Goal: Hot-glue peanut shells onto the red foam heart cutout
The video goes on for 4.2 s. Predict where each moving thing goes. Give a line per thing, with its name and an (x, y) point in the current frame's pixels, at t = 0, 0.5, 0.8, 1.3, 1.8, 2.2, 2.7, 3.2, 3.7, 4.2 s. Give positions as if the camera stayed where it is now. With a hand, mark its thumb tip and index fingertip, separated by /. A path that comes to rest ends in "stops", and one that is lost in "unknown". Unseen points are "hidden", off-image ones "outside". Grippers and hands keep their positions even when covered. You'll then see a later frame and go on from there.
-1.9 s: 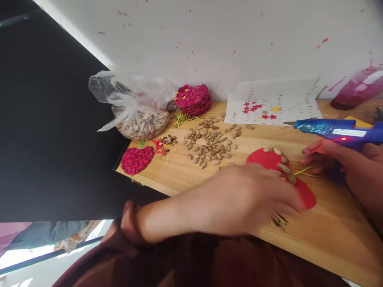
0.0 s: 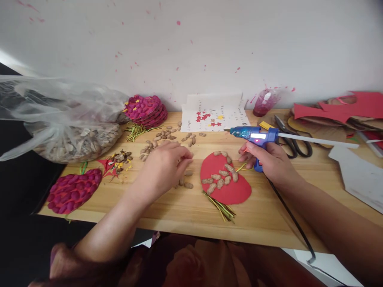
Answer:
blue hot glue gun: (257, 137) (258, 137) (258, 137) (259, 137) (274, 141) (273, 150) (276, 151) stops
peanut shell: (217, 153) (218, 153) (218, 152) (219, 152) (219, 134) (218, 130) (219, 133) stops
left hand: (189, 158)/(190, 162) (215, 152)/(216, 153) (214, 152)/(216, 153) (216, 153)/(216, 155) (220, 134)/(216, 138) (218, 129)/(214, 137) (219, 132)/(216, 137) (219, 134)/(215, 137) stops
right hand: (244, 142)/(244, 150) (244, 144)/(244, 149) (245, 143)/(244, 149) (246, 143)/(243, 149) (259, 149)/(250, 156) (256, 159)/(249, 163) (258, 157)/(253, 166) stops

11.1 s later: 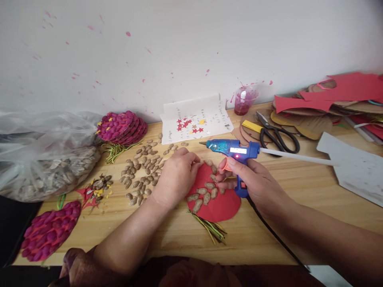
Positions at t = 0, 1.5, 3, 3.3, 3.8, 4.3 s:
blue hot glue gun: (238, 150) (242, 146) (241, 147) (238, 148) (236, 150) (231, 155)
peanut shell: (202, 162) (201, 172) stops
left hand: (196, 162)/(198, 165) (184, 169)/(195, 164) (186, 176)/(200, 164) (187, 210)/(186, 195) (192, 249)/(183, 250) (191, 217)/(188, 199)
right hand: (225, 158)/(221, 168) (229, 153)/(225, 162) (228, 155)/(226, 165) (228, 156)/(225, 165) (223, 158)/(224, 167) (219, 169)/(221, 171)

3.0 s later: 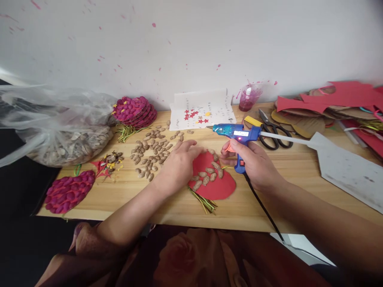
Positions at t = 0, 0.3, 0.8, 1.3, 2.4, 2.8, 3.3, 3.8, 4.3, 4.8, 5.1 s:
blue hot glue gun: (241, 133) (238, 134) (236, 135) (232, 138) (232, 138) (231, 138) (231, 139) (230, 139) (230, 139) (234, 135) (235, 134)
left hand: (190, 158)/(203, 149) (190, 182)/(189, 171) (191, 211)/(183, 213) (191, 190)/(190, 174) (176, 188)/(180, 188) (180, 187)/(182, 189) (179, 186)/(181, 188) (186, 188)/(188, 179) (184, 187)/(188, 176) (161, 167)/(165, 161) (132, 138)/(134, 144)
right hand: (229, 139)/(226, 149) (228, 139)/(225, 149) (225, 141)/(225, 150) (220, 147)/(221, 154) (222, 146)/(222, 153) (222, 146)/(221, 153) (221, 146)/(221, 154) (221, 147)/(220, 155) (221, 147)/(221, 156) (225, 141)/(223, 151) (226, 139)/(223, 149)

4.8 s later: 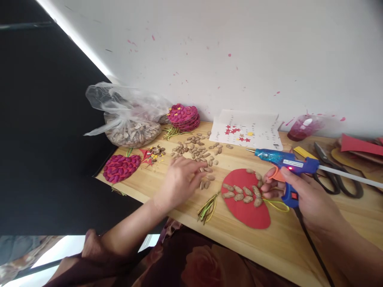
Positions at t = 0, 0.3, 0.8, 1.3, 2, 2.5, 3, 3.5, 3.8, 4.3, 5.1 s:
left hand: (203, 171)/(206, 167) (183, 139)/(182, 144) (193, 130)/(196, 129) (189, 137)/(193, 138) (199, 142)/(201, 143) (198, 139)/(200, 141) (185, 151)/(191, 152) (193, 155)/(197, 156) (205, 161)/(210, 165) (204, 154)/(206, 156) (206, 157)/(207, 159)

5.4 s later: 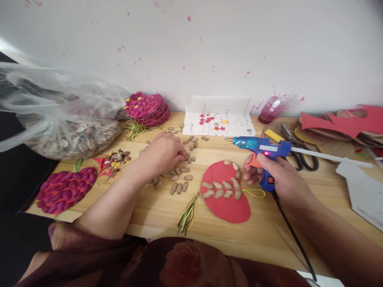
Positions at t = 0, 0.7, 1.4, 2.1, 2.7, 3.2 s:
blue hot glue gun: (266, 148) (273, 172) (269, 176) (268, 177) (266, 178) (265, 179)
peanut shell: (186, 158) (202, 154) (208, 155) stops
left hand: (181, 155)/(182, 158) (204, 154)/(199, 155) (210, 156)/(204, 158) stops
right hand: (255, 154)/(249, 164) (259, 183)/(248, 184) (253, 189)/(245, 194) (250, 191)/(245, 194) unknown

